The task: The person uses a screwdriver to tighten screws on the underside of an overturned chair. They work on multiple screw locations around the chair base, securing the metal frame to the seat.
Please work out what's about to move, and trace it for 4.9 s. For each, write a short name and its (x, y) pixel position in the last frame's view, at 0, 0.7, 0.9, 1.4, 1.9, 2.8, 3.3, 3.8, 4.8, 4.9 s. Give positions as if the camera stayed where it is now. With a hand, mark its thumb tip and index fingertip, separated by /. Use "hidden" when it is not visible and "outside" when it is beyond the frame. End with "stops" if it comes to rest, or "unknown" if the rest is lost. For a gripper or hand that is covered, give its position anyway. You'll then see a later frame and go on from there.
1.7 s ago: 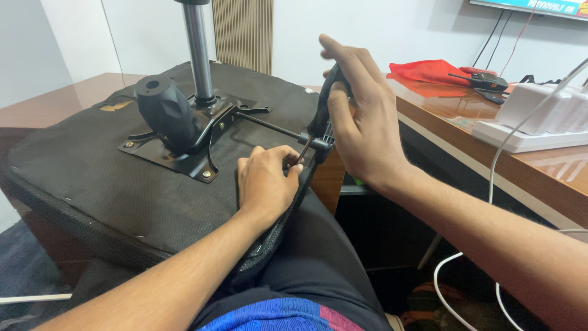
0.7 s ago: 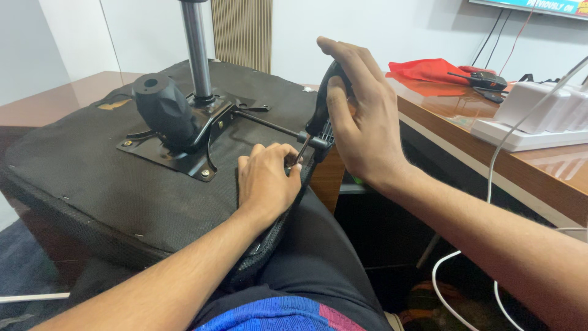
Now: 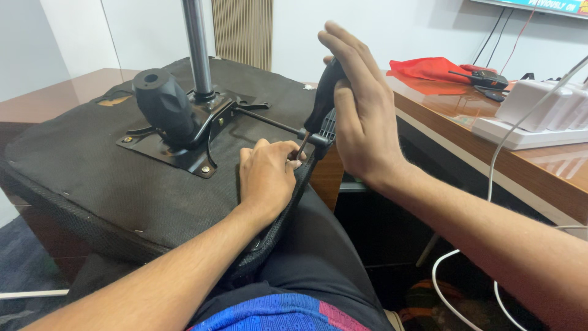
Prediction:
black-handled screwdriver: (316, 118) (312, 116) (313, 115) (310, 113) (312, 106) (309, 107) (309, 107) (312, 105) (359, 175) (360, 178)
left hand: (295, 160)/(300, 159) (301, 163)/(301, 158) (305, 154)/(300, 158) (304, 153)/(300, 150) (329, 97)/(313, 83) (333, 98)/(321, 68) (324, 102)/(307, 74) (314, 111)/(314, 75) (294, 206)/(278, 147) (290, 217)/(273, 150)
right hand: (345, 86)/(324, 36) (321, 77)/(313, 41) (327, 79)/(319, 42) (331, 76)/(315, 37) (328, 76)/(312, 42) (336, 82)/(310, 42) (334, 81)/(307, 45) (319, 72)/(309, 50) (307, 120)/(327, 109) (293, 121)/(312, 112)

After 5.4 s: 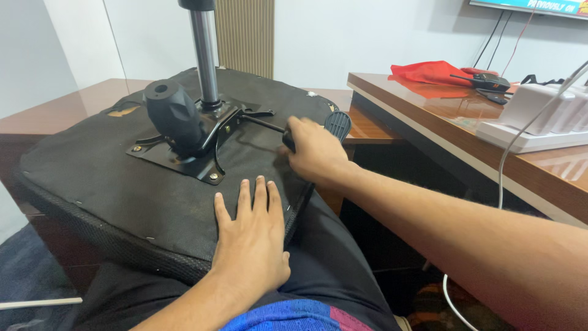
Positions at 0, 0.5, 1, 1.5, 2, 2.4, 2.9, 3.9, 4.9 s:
black-handled screwdriver: (288, 140) (287, 143) (263, 147) (351, 147) (343, 187) (319, 178) (320, 192) (261, 255) (346, 213)
black office chair seat with metal mechanism: (191, 159) (188, 157) (173, 149) (167, 151) (171, 152) (172, 151) (174, 149) (192, 138) (188, 143)
left hand: (283, 256)/(271, 179) (269, 247)/(278, 178) (210, 251)/(240, 186) (201, 252)/(232, 186) (225, 250)/(229, 176) (231, 245)/(231, 172) (200, 243)/(247, 196) (101, 204)/(130, 155) (248, 167)/(267, 137)
right hand: (284, 150)/(293, 134) (282, 159)/(295, 143) (265, 166)/(282, 159) (313, 85)/(316, 97) (325, 134)/(318, 157) (304, 126)/(303, 142) (302, 140)/(302, 155) (264, 172)/(261, 188) (329, 154)/(335, 172)

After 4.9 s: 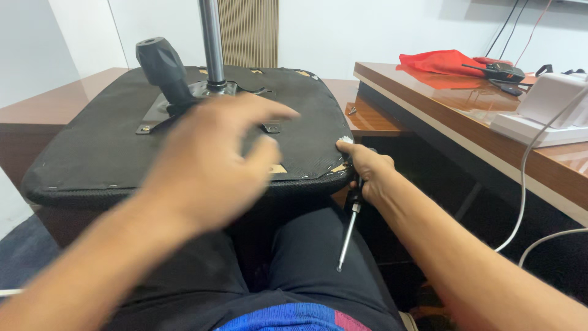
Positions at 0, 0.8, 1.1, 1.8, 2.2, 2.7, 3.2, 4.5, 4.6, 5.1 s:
black-handled screwdriver: (356, 200) (372, 166) (395, 161) (378, 94) (379, 94) (378, 93) (379, 90) (338, 132) (334, 135) (274, 129)
black office chair seat with metal mechanism: (200, 127) (190, 132) (189, 132) (199, 125) (197, 121) (196, 118) (193, 114) (203, 84) (205, 86) (202, 114)
small dark metal screw: hidden hidden hidden hidden hidden hidden hidden (284, 99) (275, 116) (264, 157)
left hand: (262, 145)/(281, 116) (343, 215)/(333, 154) (335, 226)/(351, 160) (361, 181)/(342, 136) (365, 180)/(345, 133) (367, 180)/(347, 132) (362, 176)/(339, 122) (291, 184)/(245, 111) (285, 185)/(254, 120) (279, 170)/(258, 148)
right hand: (340, 141)/(346, 160) (359, 119)/(364, 126) (364, 123)/(370, 121) (368, 106)/(372, 94) (372, 103)/(376, 93) (376, 102)/(376, 95) (370, 98)/(381, 93) (282, 89)/(294, 85) (272, 103)/(282, 95) (260, 147)/(266, 135)

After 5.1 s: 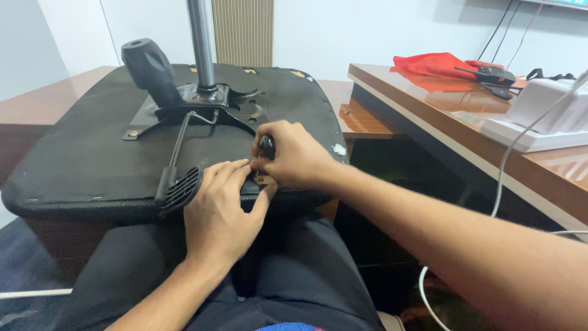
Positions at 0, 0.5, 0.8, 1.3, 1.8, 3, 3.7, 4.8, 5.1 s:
black-handled screwdriver: (267, 147) (267, 163) (270, 166) (267, 170) (292, 172) (288, 168) (277, 175) (272, 181) (272, 179)
small dark metal screw: (257, 175) (263, 185) (264, 189) (271, 189) (278, 189) (268, 189) (258, 195) stops
left hand: (272, 189)/(251, 166) (228, 220)/(236, 160) (230, 213)/(245, 169) (231, 212)/(244, 173) (233, 218)/(246, 173) (224, 219)/(242, 169) (257, 222)/(249, 178) (262, 205)/(254, 198) (260, 202)/(254, 194)
right hand: (254, 165)/(260, 153) (258, 180)/(265, 164) (260, 181)/(268, 166) (259, 184)/(268, 166) (276, 181)/(284, 173) (269, 177)/(274, 173) (257, 189)/(260, 179) (259, 196)/(264, 191) (260, 193)/(264, 189)

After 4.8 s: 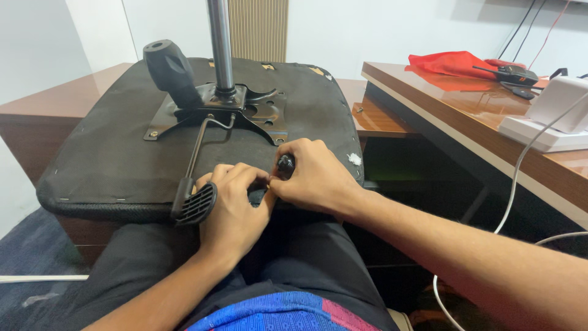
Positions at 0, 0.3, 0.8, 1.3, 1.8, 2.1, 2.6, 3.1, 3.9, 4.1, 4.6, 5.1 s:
black-handled screwdriver: (287, 165) (287, 163) (285, 164) (286, 166) (286, 167) (322, 160) (308, 105) (297, 105) stops
right hand: (274, 180)/(278, 176) (275, 177)/(278, 174) (275, 179)/(279, 171) (276, 181)/(278, 175) (272, 177)/(282, 174) (286, 114)/(289, 109) (312, 32)/(325, 21) (286, 42)/(301, 30) (281, 46)/(300, 30) (282, 41)/(300, 26) (287, 42)/(304, 27) (287, 47)/(304, 29)

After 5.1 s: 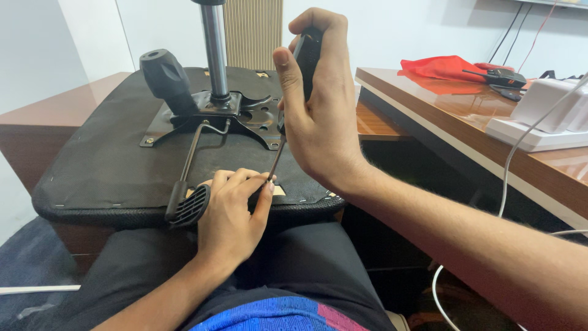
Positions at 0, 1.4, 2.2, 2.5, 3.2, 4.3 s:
black-handled screwdriver: (292, 110) (278, 120) (281, 120) (289, 118) (279, 117) (294, 98)
left hand: (271, 186)/(270, 182) (271, 188)/(270, 186) (272, 186)/(267, 176) (269, 186)/(267, 177) (266, 186)/(267, 174) (268, 187)/(267, 165)
right hand: (279, 58)/(296, 40) (269, 63)/(265, 40) (270, 56)/(277, 58) (304, 65)/(291, 51) (268, 61)/(270, 40) (295, 44)/(297, 18)

